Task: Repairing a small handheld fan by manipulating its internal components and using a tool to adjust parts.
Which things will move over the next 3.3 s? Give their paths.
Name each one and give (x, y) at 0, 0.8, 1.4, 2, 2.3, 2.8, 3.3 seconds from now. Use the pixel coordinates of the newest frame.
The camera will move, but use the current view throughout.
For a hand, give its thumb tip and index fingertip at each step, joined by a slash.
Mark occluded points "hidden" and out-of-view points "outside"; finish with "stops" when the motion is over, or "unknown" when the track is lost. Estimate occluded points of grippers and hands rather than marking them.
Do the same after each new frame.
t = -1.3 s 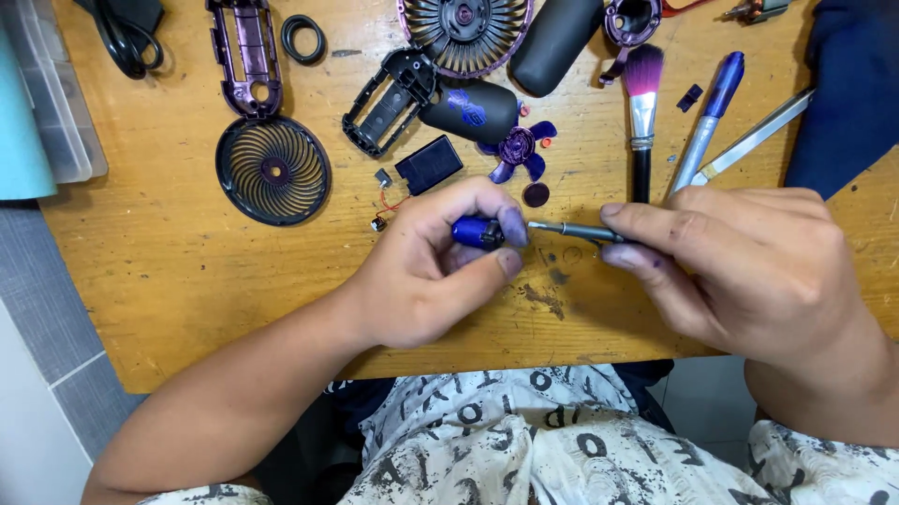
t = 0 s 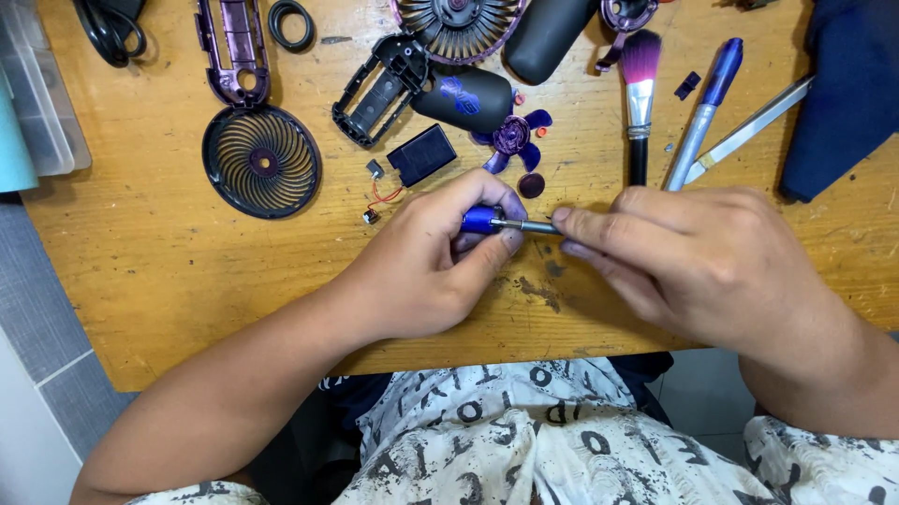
small blue cylindrical motor: (482, 219) (497, 211) (519, 229) (582, 199) (601, 148) (602, 127) (621, 147)
gray precision screwdriver: (551, 229) (591, 204) (619, 296) stops
black rectangular battery pack with wires: (421, 154) (421, 154) (421, 154) (421, 154) (447, 165) (476, 170) (556, 231)
left hand: (515, 239)/(518, 226) (507, 224)/(512, 180) (521, 252)/(528, 189) (541, 256)/(509, 206) (460, 207)/(409, 161) (476, 198)/(451, 171) (538, 273)/(566, 213)
right hand: (579, 245)/(563, 220) (581, 249)/(574, 221) (575, 228)/(567, 212) (596, 210)/(580, 177) (606, 157)/(608, 128) (607, 142)/(626, 126) (639, 152)/(652, 115)

